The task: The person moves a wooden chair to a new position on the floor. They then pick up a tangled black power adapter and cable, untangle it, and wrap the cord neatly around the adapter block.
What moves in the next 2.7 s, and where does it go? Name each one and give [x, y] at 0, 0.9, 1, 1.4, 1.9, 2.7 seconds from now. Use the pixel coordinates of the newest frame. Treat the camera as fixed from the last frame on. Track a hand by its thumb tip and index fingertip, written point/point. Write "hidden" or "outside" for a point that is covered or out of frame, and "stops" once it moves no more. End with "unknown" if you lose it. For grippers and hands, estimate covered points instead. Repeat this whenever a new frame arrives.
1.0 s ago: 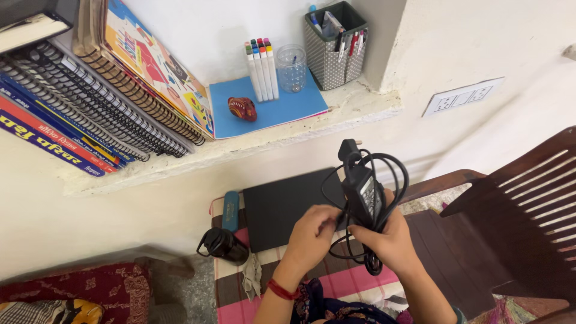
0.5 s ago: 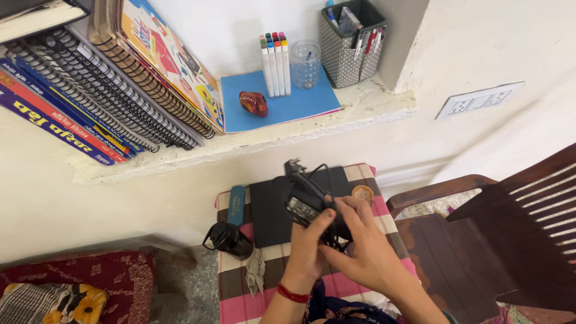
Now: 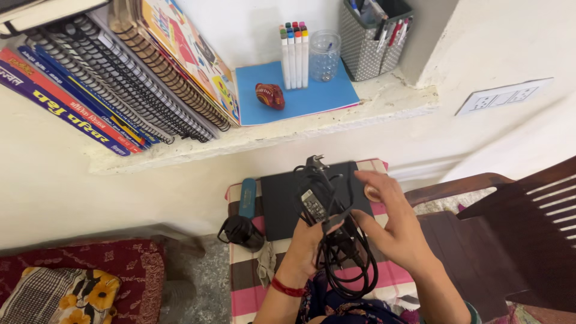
black power adapter with cable: [324, 212] [267, 191] [267, 189] [256, 185] [257, 190] [288, 209]
left hand: [339, 216]/[338, 205] [265, 176]/[274, 175] [268, 180]/[277, 180] [269, 181]/[281, 179] [275, 190]/[270, 178] [293, 227]/[298, 201]
right hand: [359, 216]/[361, 177] [352, 221]/[347, 214] [351, 218]/[345, 208] [313, 248]/[309, 246] [326, 221]/[329, 220] [342, 190]/[340, 185]

